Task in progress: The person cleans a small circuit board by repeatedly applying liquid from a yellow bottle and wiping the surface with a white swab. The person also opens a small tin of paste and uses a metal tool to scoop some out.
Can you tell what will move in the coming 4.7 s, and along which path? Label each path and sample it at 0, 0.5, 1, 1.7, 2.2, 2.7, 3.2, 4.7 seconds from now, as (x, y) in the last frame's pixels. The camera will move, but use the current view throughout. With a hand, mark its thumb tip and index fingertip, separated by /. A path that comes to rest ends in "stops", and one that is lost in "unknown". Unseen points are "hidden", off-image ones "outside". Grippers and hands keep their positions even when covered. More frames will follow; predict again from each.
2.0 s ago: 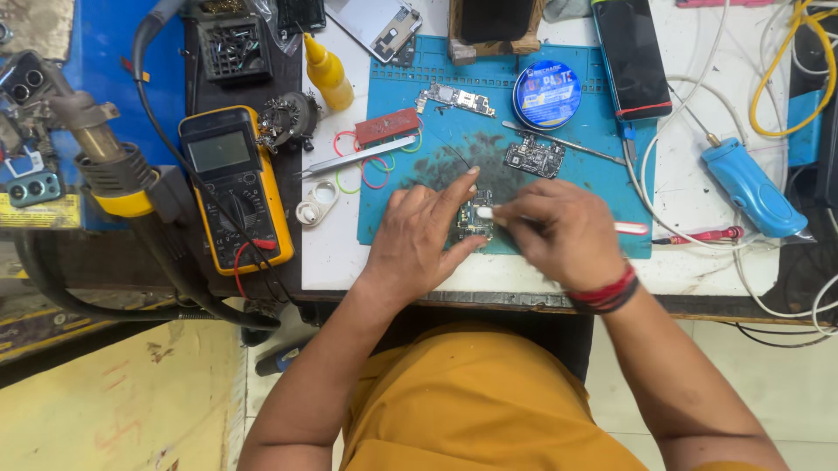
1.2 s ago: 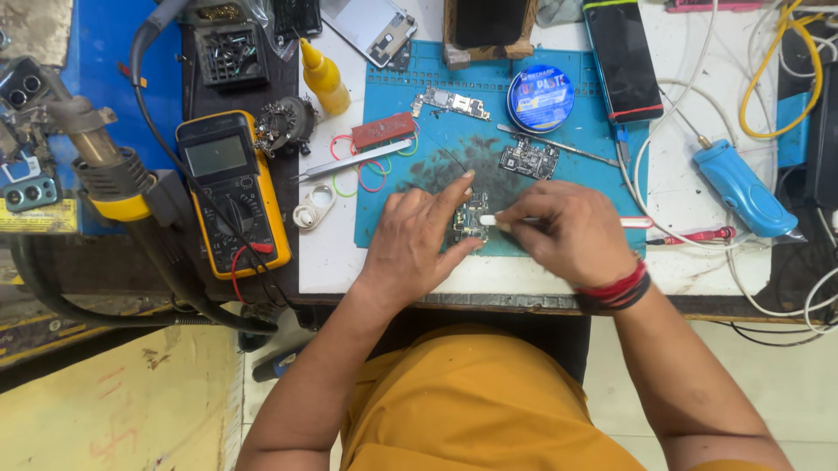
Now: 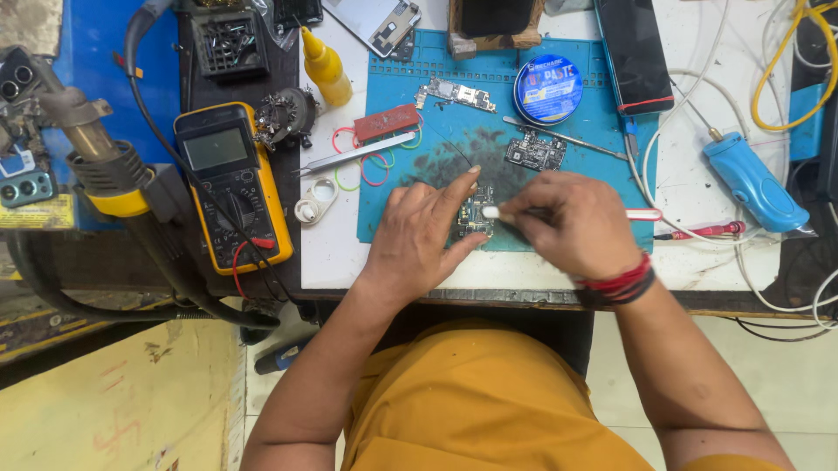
white and red toothbrush: (571, 213) (574, 218) (590, 254) (571, 217) (569, 230) (613, 162) stops
small circuit board with thin wire: (474, 213) (474, 215) (486, 225) (479, 222) (483, 222) (488, 218) stops
metal tweezers: (359, 153) (359, 153) (359, 153) (359, 153) (359, 153) (359, 153) (359, 153) (420, 173)
left hand: (484, 239)/(473, 166) (484, 240)/(473, 168) (493, 257)/(482, 169) (484, 245)/(467, 170) (484, 245)/(473, 176) (485, 240)/(476, 174) (483, 239)/(475, 176) (388, 202)/(392, 180)
right hand: (513, 219)/(507, 212) (513, 223)/(510, 215) (547, 225)/(551, 217) (506, 223)/(504, 215) (505, 226)/(506, 219) (554, 212)/(549, 202) (504, 253)/(514, 213) (500, 252)/(520, 219)

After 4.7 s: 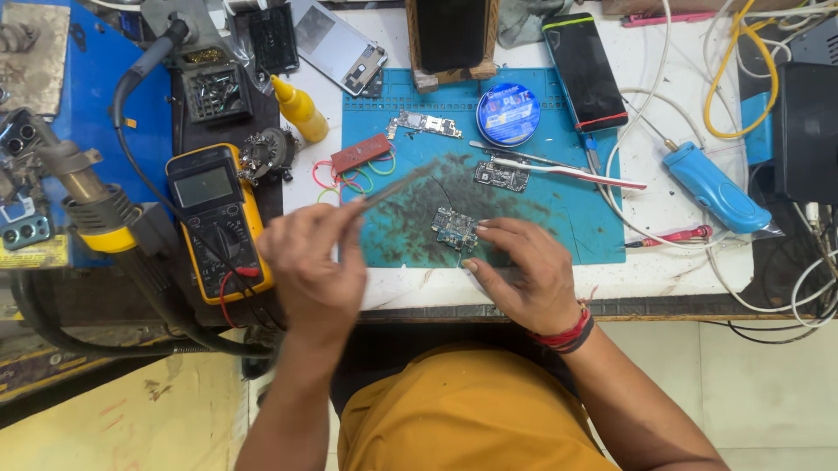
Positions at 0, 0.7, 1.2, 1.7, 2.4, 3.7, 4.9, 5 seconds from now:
metal tweezers: (386, 194) (585, 191) (559, 112) (516, 258) (515, 288) (528, 291) (528, 195) (513, 251)
blue paste tin base: (508, 118) (508, 118) (519, 127) (466, 294) (475, 319) (484, 314) (429, 243) (427, 241)
blue tin lid with silver inside: (508, 113) (508, 113) (521, 121) (469, 293) (481, 319) (490, 314) (530, 168) (523, 177)
left hand: (357, 222)/(358, 201) (445, 246)/(429, 218) (444, 243)/(424, 212) (436, 264)/(489, 255) (464, 298)/(502, 274) (478, 298)/(507, 280) (369, 235)/(432, 201) (367, 233)/(429, 198)
right hand: (468, 263)/(482, 230) (544, 145)/(543, 120) (479, 143)/(540, 78) (474, 262)/(484, 230) (476, 276)/(480, 270) (490, 279)/(504, 278) (498, 186)/(532, 132) (482, 229)/(495, 192)

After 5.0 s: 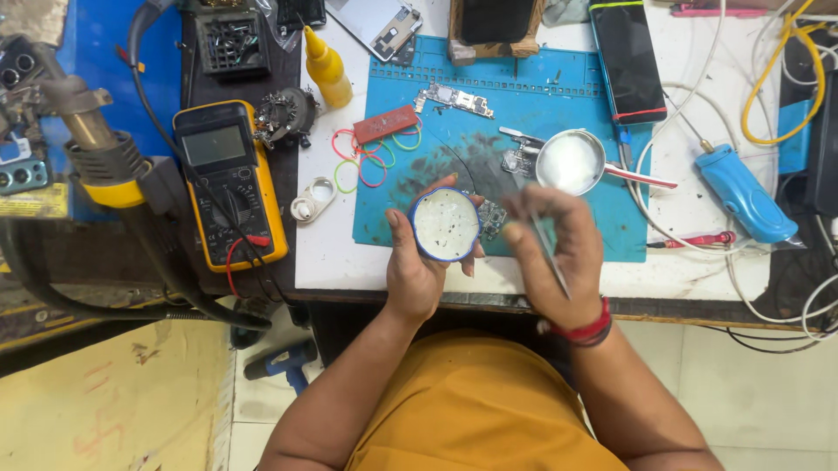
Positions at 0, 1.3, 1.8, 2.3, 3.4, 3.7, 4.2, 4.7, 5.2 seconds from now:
metal tweezers: (542, 242) (538, 228) (541, 232) (539, 236) (629, 184) (582, 241) (539, 237) (542, 245) (524, 253)
blue paste tin base: (445, 224) (453, 232) (450, 232) (451, 235) (531, 98) (491, 108) stops
blue tin lid with silver inside: (571, 162) (571, 162) (571, 162) (571, 162) (621, 140) (609, 144) stops
left hand: (385, 211)/(449, 178) (399, 221)/(459, 186) (396, 221)/(459, 187) (398, 225)/(458, 189) (530, 87)/(517, 61) (474, 165)/(461, 124) (490, 245)/(455, 181) stops
right hand: (512, 217)/(531, 178) (495, 209)/(500, 187) (505, 216)/(509, 195) (494, 220)/(498, 197) (609, 184)/(644, 131) (566, 228)/(566, 201) (528, 238)/(530, 220) (526, 237)/(527, 226) (515, 254)/(514, 239)

